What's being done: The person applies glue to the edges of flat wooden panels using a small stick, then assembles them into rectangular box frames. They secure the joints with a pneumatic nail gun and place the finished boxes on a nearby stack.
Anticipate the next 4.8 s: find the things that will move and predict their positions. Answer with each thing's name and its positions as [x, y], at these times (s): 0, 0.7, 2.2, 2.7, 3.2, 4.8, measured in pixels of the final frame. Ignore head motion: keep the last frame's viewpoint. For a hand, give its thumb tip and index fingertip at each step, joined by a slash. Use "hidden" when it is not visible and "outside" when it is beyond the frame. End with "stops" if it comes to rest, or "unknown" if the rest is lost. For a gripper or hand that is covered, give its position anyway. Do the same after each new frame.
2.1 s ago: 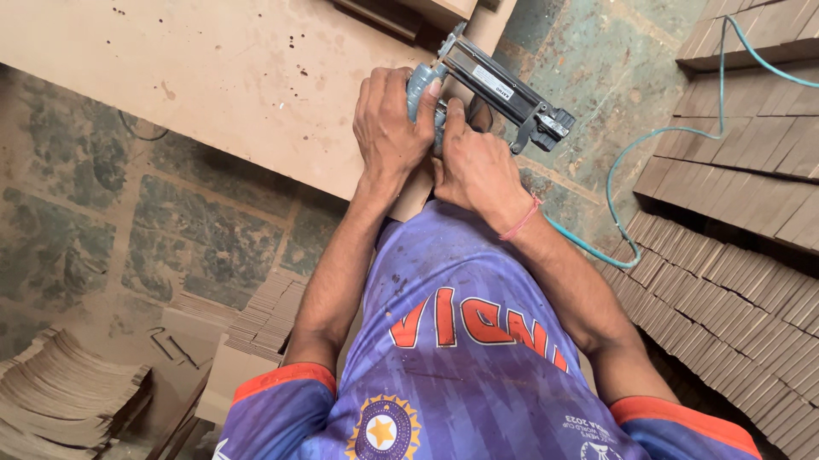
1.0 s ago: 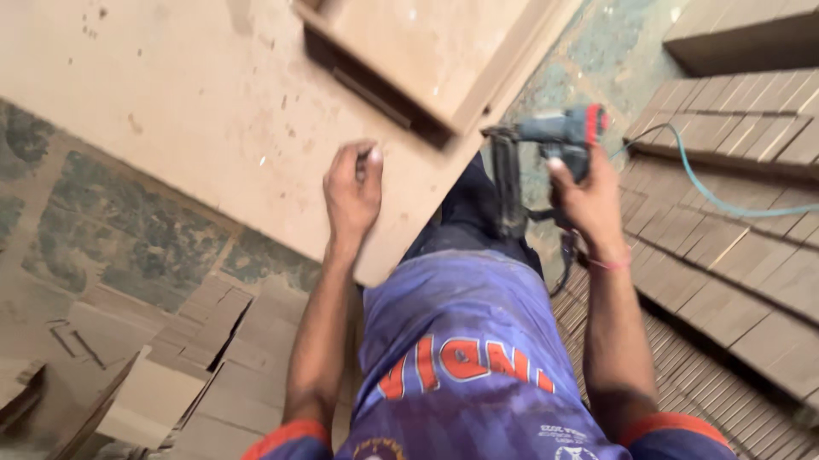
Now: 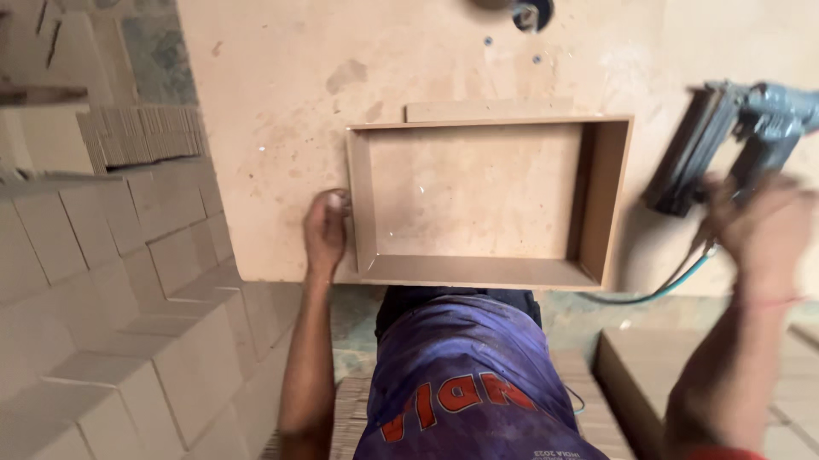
pneumatic nail gun: [742, 141] hidden hidden hidden hidden outside
rectangular wooden box frame: [486, 201] [317, 266] hidden outside hidden hidden
left hand: [342, 203]/[342, 193] [290, 368]/[260, 345] unknown
right hand: [673, 189]/[713, 204] [259, 290]/[266, 258] unknown

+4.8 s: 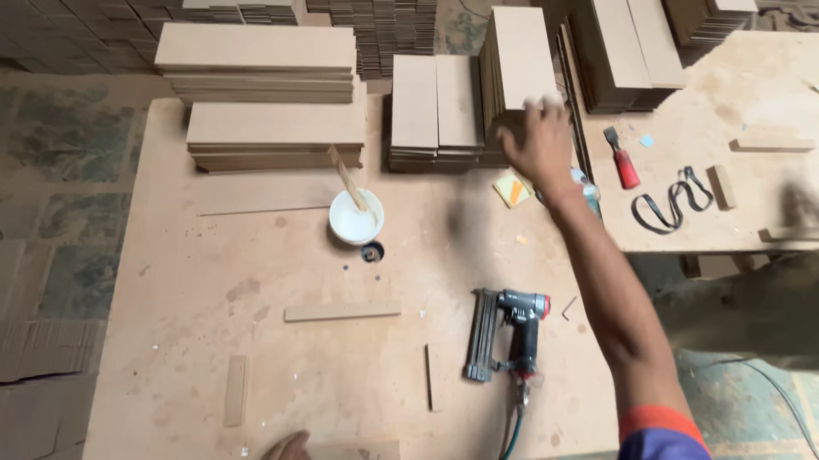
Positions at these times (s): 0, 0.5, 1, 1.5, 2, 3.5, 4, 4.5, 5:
short wooden panel: [525, 57] [520, 13] [507, 24] [288, 379] outside [261, 412] [264, 392] [242, 421] [223, 406]
short wooden panel: hidden [519, 19] [507, 30] [301, 376] outside [271, 405] [266, 392] [249, 423] [235, 407]
wooden glue stick: [347, 179] [347, 179] [347, 179] [347, 179] [347, 179] [347, 179] [347, 179] [381, 192] [373, 221]
right hand: [499, 135]/[528, 105] [503, 63]/[548, 44] [490, 63]/[543, 40] [352, 397]/[343, 352] outside/[301, 459] [226, 428]/[254, 370] [310, 244]/[287, 223] [393, 199]/[398, 192] [396, 216]/[399, 221]

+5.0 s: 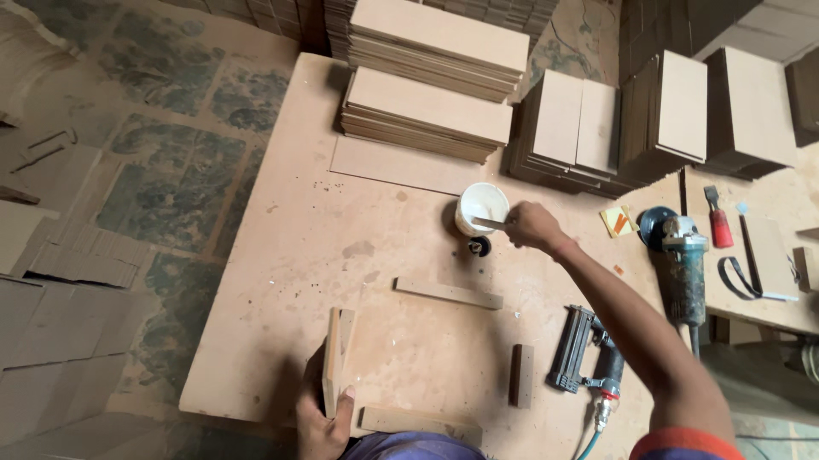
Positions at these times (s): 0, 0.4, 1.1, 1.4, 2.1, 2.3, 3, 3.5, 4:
short wooden panel: [338, 358] [355, 354] [351, 361] [343, 373] [301, 381] [301, 382] [306, 373] [281, 362] [278, 362]
short wooden panel: [331, 358] [351, 353] [346, 360] [337, 372] [301, 381] [301, 382] [306, 373] [281, 362] [278, 362]
wooden glue stick: [493, 225] [424, 325] [342, 384] [371, 350] [355, 381] [371, 433] outside [359, 373] [371, 385]
left hand: [346, 390]/[330, 345] [361, 383]/[352, 337] [361, 395]/[360, 357] [348, 413]/[347, 355] [310, 409]/[312, 351] [298, 414]/[313, 353] [300, 400]/[298, 342] [249, 363]/[269, 317] [246, 364]/[265, 314]
right hand: [509, 227]/[508, 233] [443, 341]/[429, 327] [391, 390]/[381, 367] [398, 366]/[390, 338] [422, 389]/[387, 366] [457, 418]/[402, 403] [468, 436]/[407, 418] [382, 386]/[377, 358] [402, 408]/[387, 378]

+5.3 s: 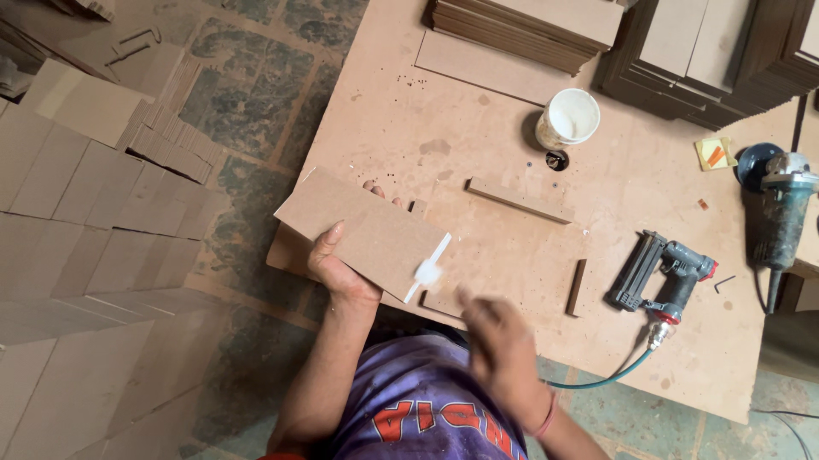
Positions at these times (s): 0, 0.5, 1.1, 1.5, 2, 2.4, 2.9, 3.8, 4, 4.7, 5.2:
short wooden panel: [363, 234] [447, 210] [510, 274] [419, 201] [418, 201] [422, 203] [408, 202] [414, 198] [415, 197] [406, 190] [369, 201]
short wooden panel: [363, 234] [437, 208] [506, 273] [419, 201] [417, 202] [422, 204] [408, 202] [413, 199] [414, 198] [405, 192] [368, 202]
wooden glue stick: [445, 289] [491, 236] [582, 217] [519, 223] [474, 263] [494, 233] [486, 276] [534, 219] [523, 218] [485, 262] [554, 150]
left hand: [336, 229]/[353, 183] [450, 244]/[435, 193] [472, 278]/[481, 265] [394, 217]/[399, 209] [391, 217]/[395, 211] [397, 219]/[401, 215] [386, 220]/[387, 217] [388, 215]/[390, 213] [389, 215]/[391, 212] [388, 212]/[386, 209] [362, 229]/[361, 228]
right hand: [475, 327]/[460, 292] [463, 276]/[527, 233] [555, 230]/[582, 208] [526, 246]/[526, 216] [496, 289]/[486, 261] [501, 243]/[491, 251] [499, 294]/[491, 273] [549, 243]/[547, 216] [541, 245]/[541, 221] [538, 267]/[508, 239] [590, 181]/[575, 151]

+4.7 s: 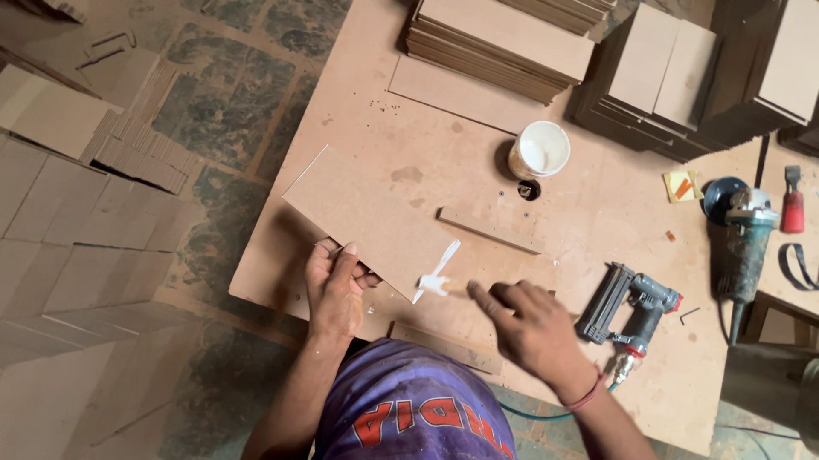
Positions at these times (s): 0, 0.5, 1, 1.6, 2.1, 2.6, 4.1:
short wooden panel: [371, 222] [335, 229] [403, 240] [579, 321] [580, 322] [567, 321] [595, 286]
short wooden panel: [371, 222] [334, 230] [363, 238] [357, 246] [385, 252] [393, 273] [408, 270]
wooden glue stick: [454, 290] [528, 173] [589, 142] stops
long wooden panel: [505, 33] [505, 33] [505, 33] hidden hidden hidden [419, 55]
left hand: [352, 243]/[351, 240] [326, 259]/[327, 257] [384, 274]/[371, 261] [385, 233]/[393, 258] [355, 257]/[405, 219] [400, 277]/[401, 249] [398, 276]/[398, 244]
right hand: [501, 305]/[472, 277] [559, 211]/[545, 181] [443, 222]/[437, 210] [571, 318]/[581, 330] [572, 322]/[582, 330] [574, 309]/[607, 312] [434, 112]/[433, 65]

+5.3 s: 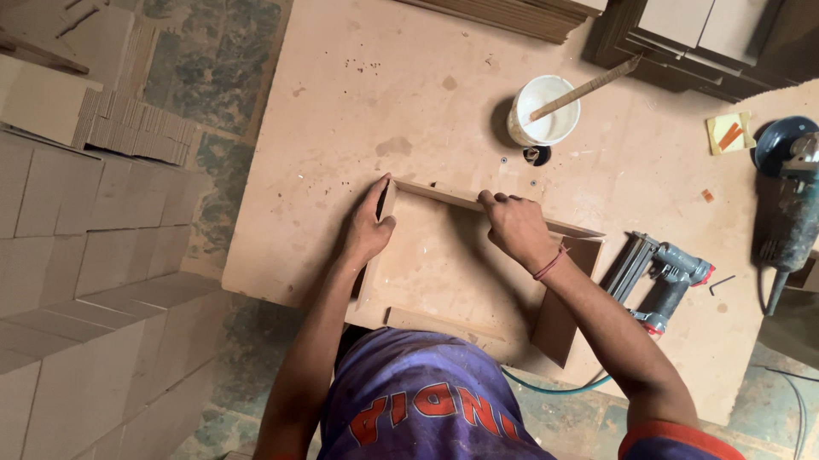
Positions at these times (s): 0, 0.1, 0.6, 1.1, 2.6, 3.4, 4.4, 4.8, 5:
short wooden panel: [566, 302] [566, 302] [566, 302] [578, 296] [580, 296] [577, 295] [485, 263] stops
short wooden panel: [376, 249] [380, 247] [407, 243] [420, 244] [415, 240] [406, 238] [292, 220] stops
long wooden panel: [493, 210] [496, 208] [522, 213] [523, 214] [519, 210] [512, 208] [422, 189] stops
left hand: [387, 219]/[386, 174] [386, 220]/[388, 174] [390, 215]/[394, 173] [396, 208]/[403, 165] [395, 209]/[401, 167] [400, 203]/[402, 165] [314, 199]/[301, 183] [319, 186]/[307, 169] [321, 174]/[313, 159]
right hand: [502, 224]/[488, 202] [501, 224]/[487, 202] [520, 235]/[534, 201] [582, 271]/[603, 230] [578, 266]/[596, 233] [581, 263]/[594, 236] outside outside [459, 39]/[470, 25]

